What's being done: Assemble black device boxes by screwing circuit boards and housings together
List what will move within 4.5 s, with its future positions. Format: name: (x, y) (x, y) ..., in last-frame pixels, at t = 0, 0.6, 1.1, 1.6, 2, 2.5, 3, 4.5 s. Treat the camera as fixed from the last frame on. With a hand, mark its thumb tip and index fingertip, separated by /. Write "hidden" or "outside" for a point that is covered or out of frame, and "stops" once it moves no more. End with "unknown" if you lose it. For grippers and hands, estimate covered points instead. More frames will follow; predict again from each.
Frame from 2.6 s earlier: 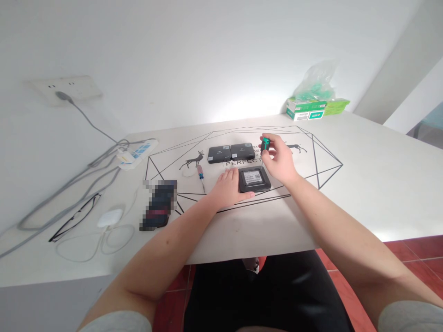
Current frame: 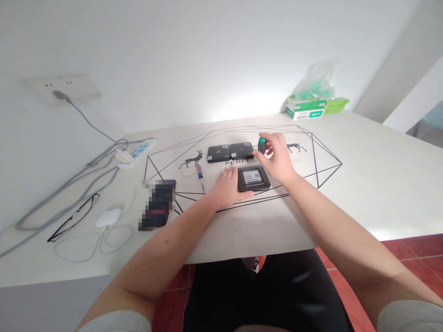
right hand: (256, 152)/(258, 137) (257, 151)/(259, 137) (257, 150)/(259, 137) (264, 149)/(262, 135) (259, 151)/(262, 133) (258, 150)/(260, 135) (262, 149)/(259, 133) (264, 146)/(265, 132)

